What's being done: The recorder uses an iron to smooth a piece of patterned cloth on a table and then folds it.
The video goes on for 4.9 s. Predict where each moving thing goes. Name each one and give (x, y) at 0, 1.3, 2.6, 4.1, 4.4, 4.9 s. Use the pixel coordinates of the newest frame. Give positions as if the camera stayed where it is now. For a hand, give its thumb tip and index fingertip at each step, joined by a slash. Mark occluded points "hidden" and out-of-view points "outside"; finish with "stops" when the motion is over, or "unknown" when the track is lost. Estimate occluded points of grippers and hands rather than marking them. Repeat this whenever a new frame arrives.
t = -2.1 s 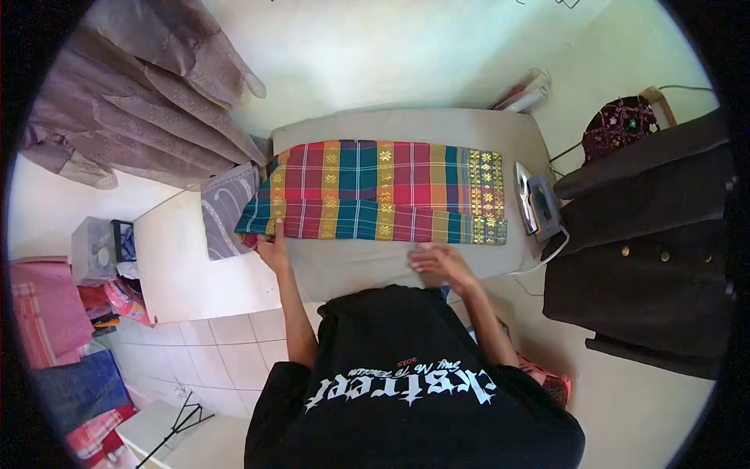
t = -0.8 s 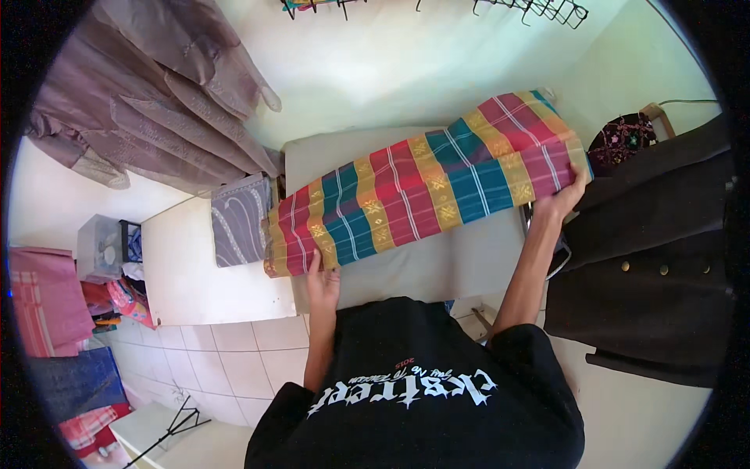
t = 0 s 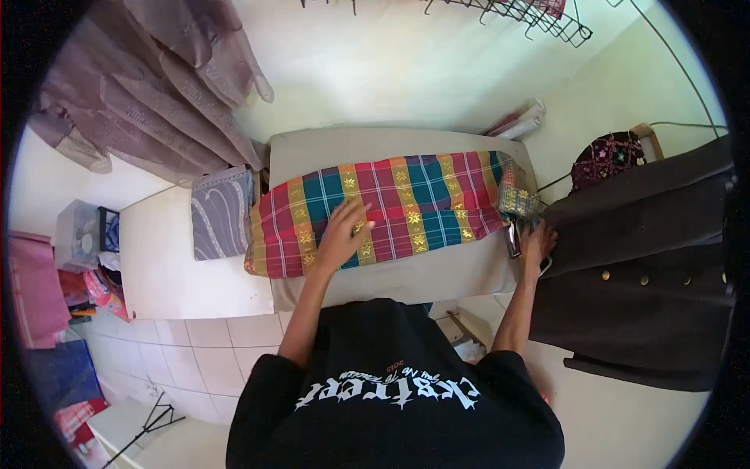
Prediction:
blue and white clothes iron: (519, 237) (438, 192) (454, 179) (434, 201) (434, 210) (443, 223)
left hand: (369, 221)/(365, 205) (356, 189)/(350, 166) (422, 160)/(415, 158) (332, 202)/(340, 191) (326, 206)/(333, 193) (322, 213)/(331, 199)
right hand: (529, 227)/(547, 218) (435, 181)/(449, 163) (466, 163)/(472, 175) (450, 174)/(459, 193) (453, 179)/(462, 201) (434, 197)/(447, 191)

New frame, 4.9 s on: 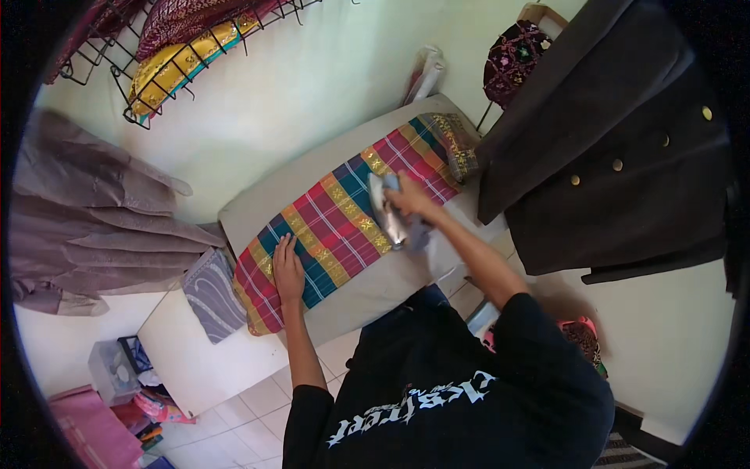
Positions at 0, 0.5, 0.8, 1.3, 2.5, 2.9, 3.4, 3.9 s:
blue and white clothes iron: (395, 211) (438, 164) (428, 171) (403, 221) (303, 260) (301, 248) (376, 184) (400, 168)
left hand: (292, 255)/(294, 239) (296, 255)/(290, 239) (310, 262)/(292, 248) (294, 279)/(277, 266) (288, 289)/(271, 277) (286, 289)/(265, 279) (290, 258)/(273, 246) (291, 265)/(274, 252)
right hand: (381, 191)/(393, 177) (427, 146)/(435, 137) (417, 165)/(422, 152) (407, 229)/(405, 211) (292, 266)/(301, 244) (281, 247)/(292, 226) (356, 178)/(376, 166) (384, 159)/(401, 148)

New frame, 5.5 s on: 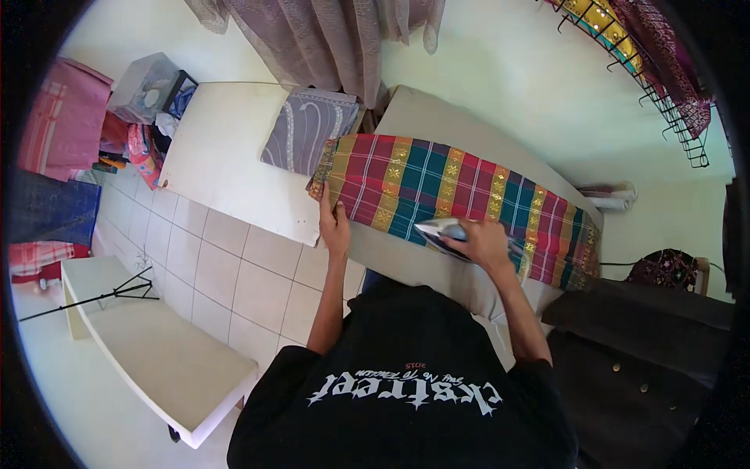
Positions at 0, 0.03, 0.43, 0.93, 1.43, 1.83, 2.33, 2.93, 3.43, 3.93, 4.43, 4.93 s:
blue and white clothes iron: (451, 237) (444, 233) (377, 209) (413, 220) (472, 218) (419, 178) (378, 157) (487, 180) (571, 234) (556, 264) (587, 307) (544, 323)
left hand: (341, 200)/(326, 182) (341, 199)/(326, 182) (311, 188)/(316, 183) (306, 193)/(312, 192) (351, 177)/(330, 161) (378, 187)/(365, 164) (374, 205)/(350, 185) (371, 203)/(348, 184) (366, 205)/(345, 184) (363, 202)/(345, 181) (464, 225)/(475, 204) (475, 174)/(478, 157)
right hand: (447, 237)/(462, 225) (437, 235)/(454, 222) (361, 209)/(378, 194) (395, 220)/(412, 208) (457, 211)/(475, 205) (399, 171)/(424, 162) (359, 154)/(378, 142) (470, 161)/(490, 166) (561, 214)/(573, 227) (542, 244)/(553, 254) (571, 295)/(574, 301) (528, 310)/(539, 319)

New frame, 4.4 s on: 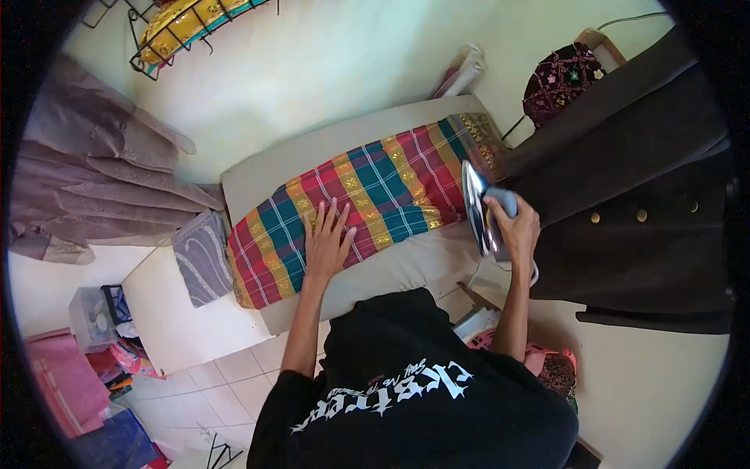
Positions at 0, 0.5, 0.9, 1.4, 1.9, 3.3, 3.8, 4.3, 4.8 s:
colorful plaid cloth: (363, 203) (363, 203) (363, 203) (358, 210) (360, 211) (349, 172) (357, 173) (349, 183) (359, 177)
blue and white clothes iron: (489, 215) (485, 245) (481, 234) stops
left hand: (352, 230)/(347, 205) (330, 181)/(321, 166) (304, 201)/(290, 184) (279, 201)/(272, 195) (279, 213)/(268, 206) (262, 261)/(264, 245) (262, 264)/(262, 247) (287, 265)/(282, 249) (315, 182)/(310, 165)
right hand: (489, 199)/(502, 198) (475, 237)/(495, 234) (430, 167)/(437, 142) (396, 146)/(396, 137) (414, 152)/(412, 131) (486, 156)/(486, 135) (515, 147)/(512, 129) (489, 171)/(492, 155) (395, 203)/(392, 207)

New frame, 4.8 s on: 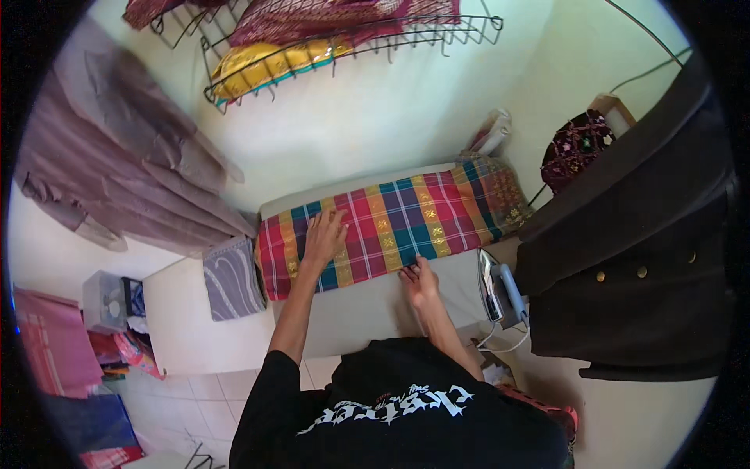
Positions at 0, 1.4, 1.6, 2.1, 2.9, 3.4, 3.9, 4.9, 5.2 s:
colorful plaid cloth: (387, 227) (384, 248) (383, 249) (380, 248) (371, 249) stops
blue and white clothes iron: (500, 291) (500, 291) (500, 291) (500, 291) (500, 291) (476, 290) (384, 259) (431, 229) (444, 226)
left hand: (346, 227)/(344, 211) (401, 208)/(389, 193) (409, 213)/(395, 199) (440, 200)/(436, 187) (377, 246)/(368, 222) (379, 256)/(372, 234) (369, 252)/(360, 232) unknown
right hand: (417, 256)/(414, 258) (450, 189)/(459, 176) (447, 191)/(455, 172) (454, 199)/(454, 168) (483, 237)/(501, 221) (481, 285)/(497, 277) (376, 246)/(392, 236) (430, 209)/(443, 205) (446, 197)/(459, 194)

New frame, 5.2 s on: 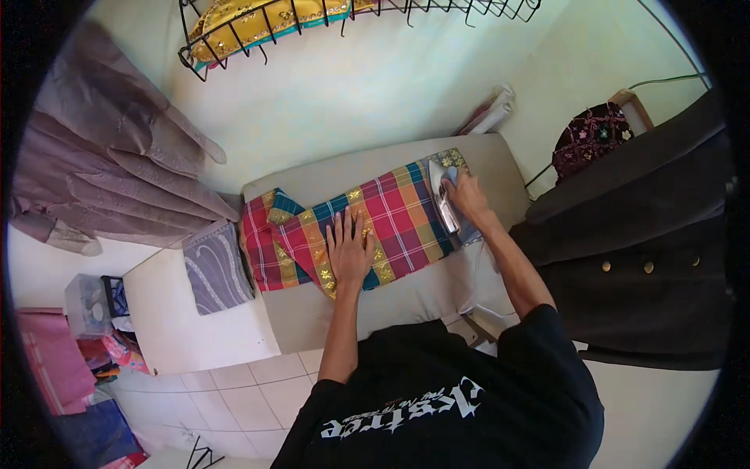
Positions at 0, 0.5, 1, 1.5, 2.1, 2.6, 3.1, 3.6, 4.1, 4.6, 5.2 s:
blue and white clothes iron: (448, 202) (465, 202) (433, 232) (372, 238) (349, 220) (387, 230) (423, 201) (426, 206) (449, 203) (468, 214) (404, 257)
right hand: (446, 170)/(460, 167) (460, 184)/(474, 182) (430, 218)/(442, 206) (363, 217)/(376, 210) (348, 196)/(354, 206) (383, 199)/(395, 199) (424, 172)/(434, 176) (427, 171)/(439, 173) (445, 172)/(454, 174) (463, 190)/(470, 187) (419, 251)/(423, 232)

